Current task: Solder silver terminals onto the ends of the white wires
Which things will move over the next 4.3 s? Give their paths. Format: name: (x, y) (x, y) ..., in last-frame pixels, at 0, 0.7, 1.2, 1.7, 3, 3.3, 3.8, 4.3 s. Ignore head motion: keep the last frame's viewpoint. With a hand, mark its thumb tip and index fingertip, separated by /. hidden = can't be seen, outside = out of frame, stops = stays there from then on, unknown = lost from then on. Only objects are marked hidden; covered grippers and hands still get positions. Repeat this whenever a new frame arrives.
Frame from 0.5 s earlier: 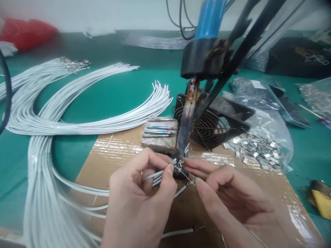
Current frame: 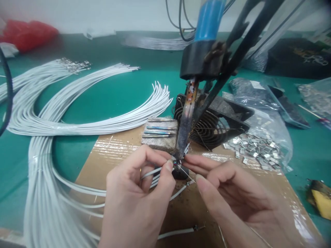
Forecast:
right hand: (195, 173)/(203, 198) (195, 173)/(205, 198) (194, 172)/(202, 197) (194, 172)/(201, 198) (193, 173)/(200, 197) (191, 177)/(198, 198) (186, 176)/(199, 187) (190, 177)/(197, 199)

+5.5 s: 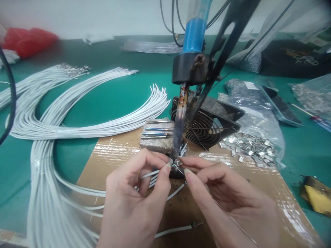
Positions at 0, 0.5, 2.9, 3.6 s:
thin solder wire: (183, 173) (182, 172) (220, 168) (216, 182)
white wire: (149, 174) (149, 174) (174, 197) hidden
silver terminal: (176, 163) (177, 163) (189, 191) (189, 191)
right hand: (185, 174)/(190, 192) (185, 173)/(190, 191) (233, 173)/(231, 175) (220, 192)/(224, 194)

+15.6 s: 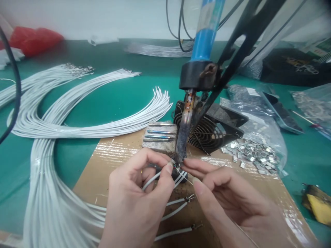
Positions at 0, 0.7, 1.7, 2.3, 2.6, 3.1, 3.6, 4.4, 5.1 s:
left hand: (169, 166)/(169, 174) (170, 167)/(170, 174) (172, 168)/(172, 175) (168, 168)/(169, 176) (168, 169)/(168, 176) (167, 169)/(168, 176) (169, 170)/(169, 177) (173, 170)/(173, 176) (175, 168)/(173, 178)

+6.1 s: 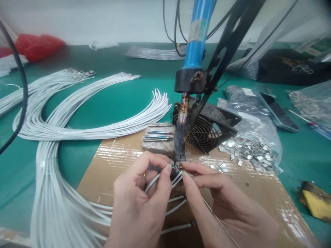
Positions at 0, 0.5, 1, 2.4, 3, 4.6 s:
thin solder wire: (181, 172) (182, 174) (181, 172) (307, 215) hidden hidden
white wire: (153, 182) (152, 182) (153, 182) (172, 206) (175, 204) hidden
silver terminal: (177, 166) (177, 167) (178, 166) (190, 194) (191, 195) hidden
white wire: hidden hidden hidden (169, 186) (169, 189) (177, 204)
left hand: (170, 167)/(172, 174) (169, 167)/(172, 174) (170, 166)/(172, 174) (151, 200)/(153, 201) (158, 200)/(163, 204) (208, 212)/(194, 224)
right hand: (185, 178)/(184, 189) (186, 178)/(184, 192) (186, 179)/(182, 186) (328, 202)/(279, 199) (267, 183)/(248, 184) unknown

